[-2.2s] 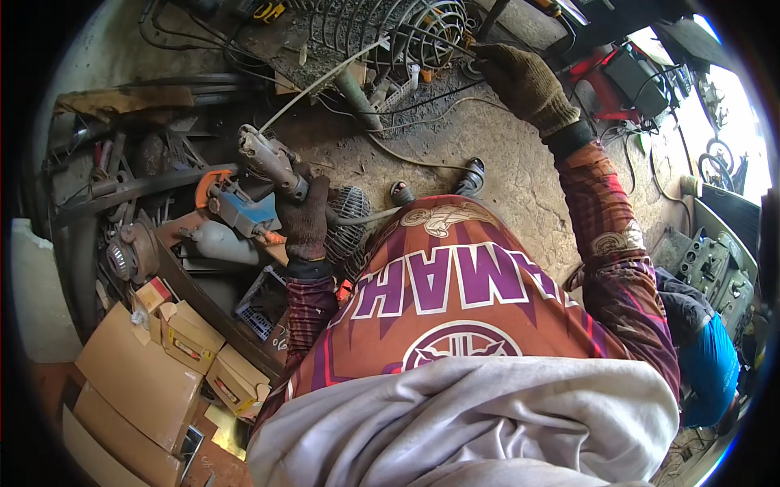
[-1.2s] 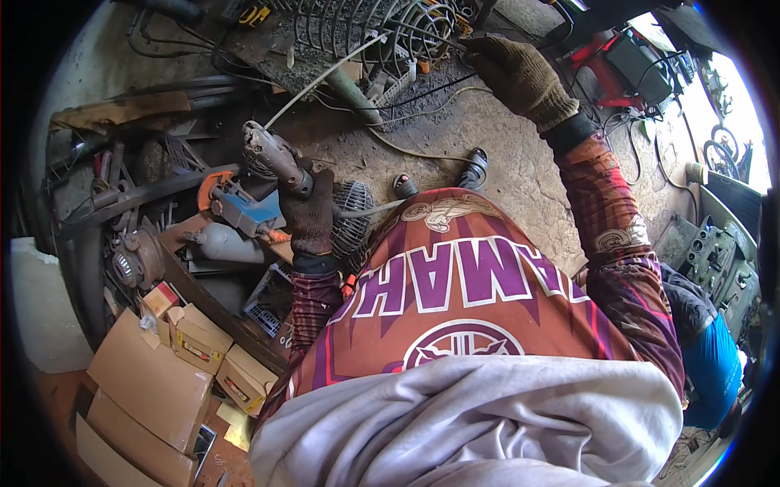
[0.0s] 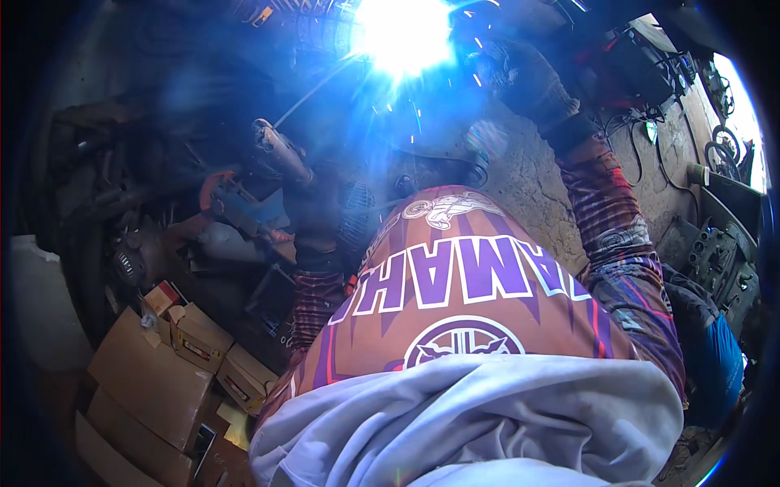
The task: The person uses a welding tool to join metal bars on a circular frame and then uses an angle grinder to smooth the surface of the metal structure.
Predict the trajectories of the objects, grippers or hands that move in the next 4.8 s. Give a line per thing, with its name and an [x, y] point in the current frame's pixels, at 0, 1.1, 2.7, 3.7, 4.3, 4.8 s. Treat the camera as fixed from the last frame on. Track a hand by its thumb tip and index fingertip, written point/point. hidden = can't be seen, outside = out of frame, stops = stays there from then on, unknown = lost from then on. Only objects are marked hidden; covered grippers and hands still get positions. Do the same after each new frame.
welding electrode holder with electrode: [282, 152] [282, 160] [283, 163] [295, 153] [270, 169] [265, 161]
left hand: [330, 164]/[309, 149] [332, 172]/[312, 162] [324, 169]/[305, 158] [336, 166]/[315, 159] [322, 165]/[296, 156] [322, 166]/[295, 159]
right hand: [479, 65]/[478, 27] [476, 65]/[467, 45] [475, 64]/[463, 46] [475, 62]/[472, 46] [473, 67]/[463, 43] [470, 62]/[464, 45]

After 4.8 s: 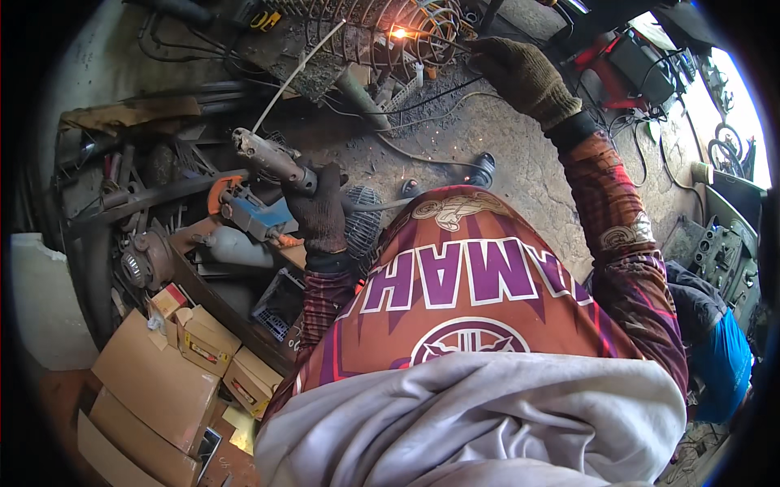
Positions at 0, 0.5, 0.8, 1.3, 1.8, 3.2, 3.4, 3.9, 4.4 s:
welding electrode holder with electrode: [275, 162] [278, 141] [288, 124] [263, 143] [241, 96] [267, 73] [285, 69] [294, 103] [345, 192]
thin metal rod: [439, 40] [468, 60] [344, 129] [327, 157] [298, 129] [325, 96] [341, 86] [502, 93] [516, 88]
dome-shaped wire cage frame: [384, 26] [384, 26] [384, 26] [384, 26] [397, 22] [407, 16] stops
left hand: [331, 166]/[305, 161] [339, 152]/[315, 139] [357, 125]/[329, 114] [329, 141]/[307, 136] [303, 115]/[281, 101] [348, 125]/[337, 94] [364, 110]/[345, 85] [373, 104]/[340, 94] [421, 166]/[383, 164]
right hand: [475, 62]/[468, 45] [491, 94]/[485, 78] [396, 166]/[391, 150] [411, 100]/[416, 82] [407, 69]/[408, 61] [372, 161]/[381, 126] [382, 154]/[388, 128] [527, 134]/[517, 124] [546, 120]/[537, 113]

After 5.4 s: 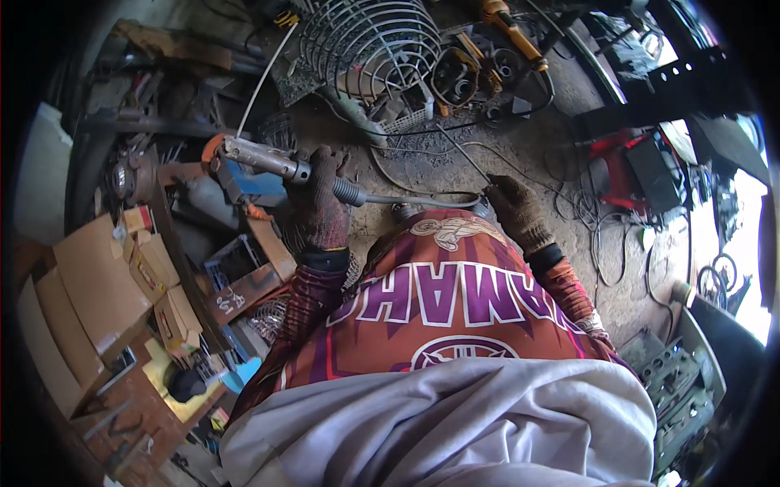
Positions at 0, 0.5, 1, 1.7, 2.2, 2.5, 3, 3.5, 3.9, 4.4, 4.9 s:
welding electrode holder with electrode: [268, 159] [296, 161] [336, 106] [348, 102] [345, 103] [340, 102] [328, 107] [324, 122] [281, 219] [258, 201] [269, 179]
thin metal rod: [464, 155] [463, 125] [420, 79] [396, 83] [393, 84] [392, 83] [386, 83] [390, 85] [380, 84] [388, 81] [403, 83]
left hand: [341, 172]/[315, 156] [362, 152]/[334, 149] [388, 105]/[349, 97] [393, 98]/[342, 105] [396, 99]/[331, 109] [391, 99]/[335, 102] [386, 98]/[326, 100] [381, 112]/[340, 112] [329, 202]/[316, 196] [302, 211]/[288, 196] [299, 196]/[292, 185]
right hand: [488, 190]/[487, 181] [502, 162]/[498, 141] [455, 108]/[457, 95] [434, 112]/[432, 95] [434, 124]/[427, 100] [434, 121]/[429, 100] [424, 126]/[423, 103] [427, 125]/[423, 103] [421, 124]/[417, 103] [426, 119]/[429, 102] [438, 115]/[437, 101]

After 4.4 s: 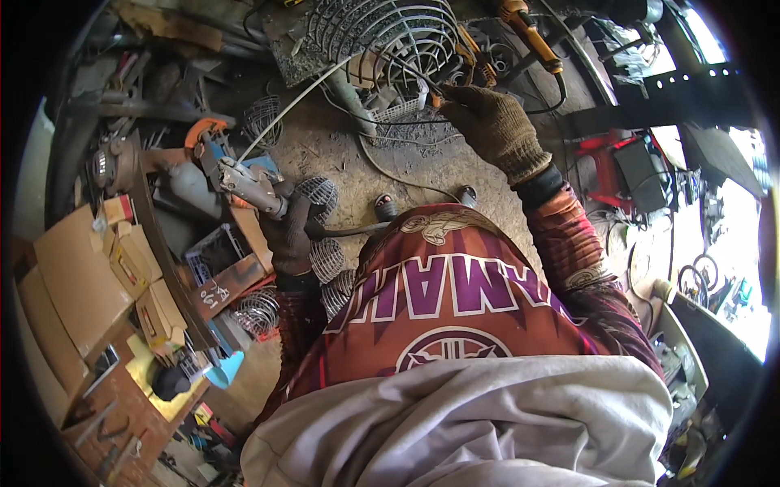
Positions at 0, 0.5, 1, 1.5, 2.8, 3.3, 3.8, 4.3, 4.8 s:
welding electrode holder with electrode: [253, 189] [265, 165] [267, 155] [267, 150] [272, 147] stops
left hand: [302, 200]/[287, 184] [298, 184]/[290, 172] [302, 178]/[292, 163] [304, 176]/[295, 160] [308, 171]/[298, 159] stops

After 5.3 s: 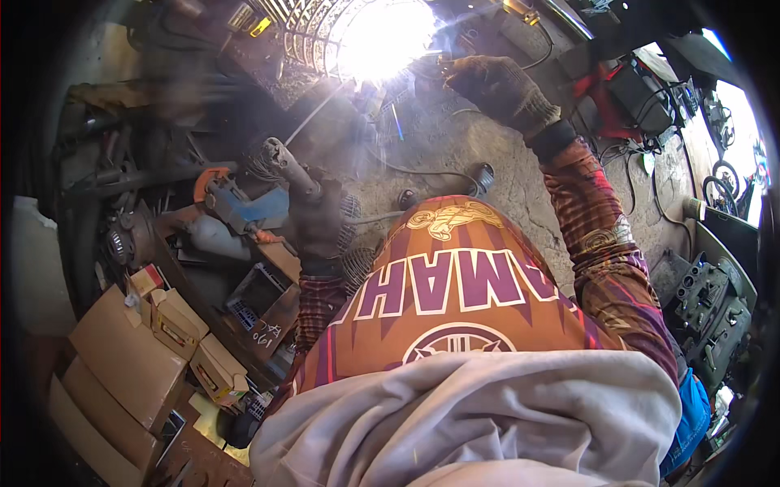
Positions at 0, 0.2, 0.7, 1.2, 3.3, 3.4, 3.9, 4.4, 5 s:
welding electrode holder with electrode: [294, 169] [294, 167] [298, 164] [289, 180] [287, 183] [290, 186] [307, 187] [328, 201] [319, 209]
thin metal rod: [420, 60] [423, 60] [430, 61] [417, 58] hidden hidden [423, 55] [457, 59] hidden
left hand: [331, 183]/[317, 175] [332, 181]/[318, 173] [334, 179]/[318, 170] [330, 188]/[317, 180] [328, 192]/[308, 183] [328, 193]/[308, 185] [351, 195]/[331, 188] [373, 202]/[357, 195] [370, 211]/[345, 205]
right hand: [454, 86]/[452, 68] [465, 83]/[464, 67] [472, 81]/[467, 68] [460, 85]/[446, 70] [460, 84]/[446, 70] [460, 84]/[446, 69] [464, 79]/[458, 63] [503, 87]/[488, 68] [495, 41]/[477, 22]

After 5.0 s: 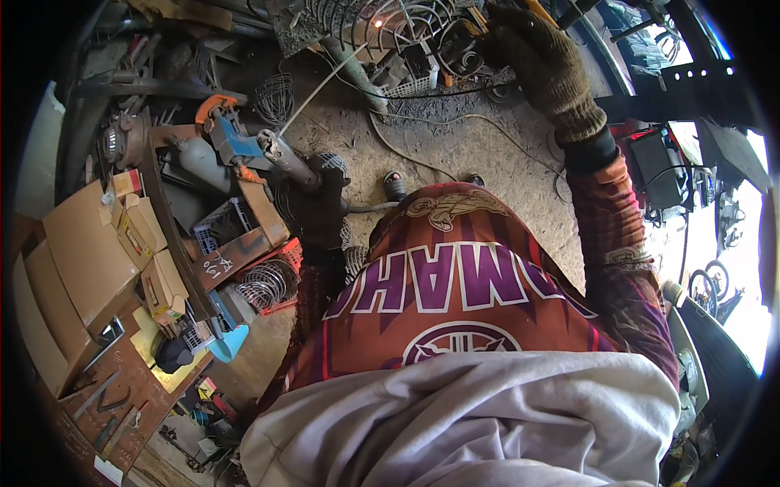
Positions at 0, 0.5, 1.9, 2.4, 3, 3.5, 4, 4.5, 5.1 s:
welding electrode holder with electrode: [289, 161] [290, 161] [297, 150] [306, 147] [311, 139] [311, 140] [313, 134] [308, 145] [315, 137]
dome-shaped wire cage frame: [380, 16] [380, 16] [352, 22] stops
left hand: [335, 176]/[314, 164] [333, 172]/[318, 164] [339, 164]/[320, 152] [344, 161]/[327, 150] [349, 155]/[335, 145] [346, 149]/[339, 149] [347, 152]/[336, 148] [346, 157]/[330, 146] [352, 153]/[337, 140]
right hand: [495, 39]/[483, 18] [442, 5]/outside [338, 1]/outside outside outside outside outside outside outside

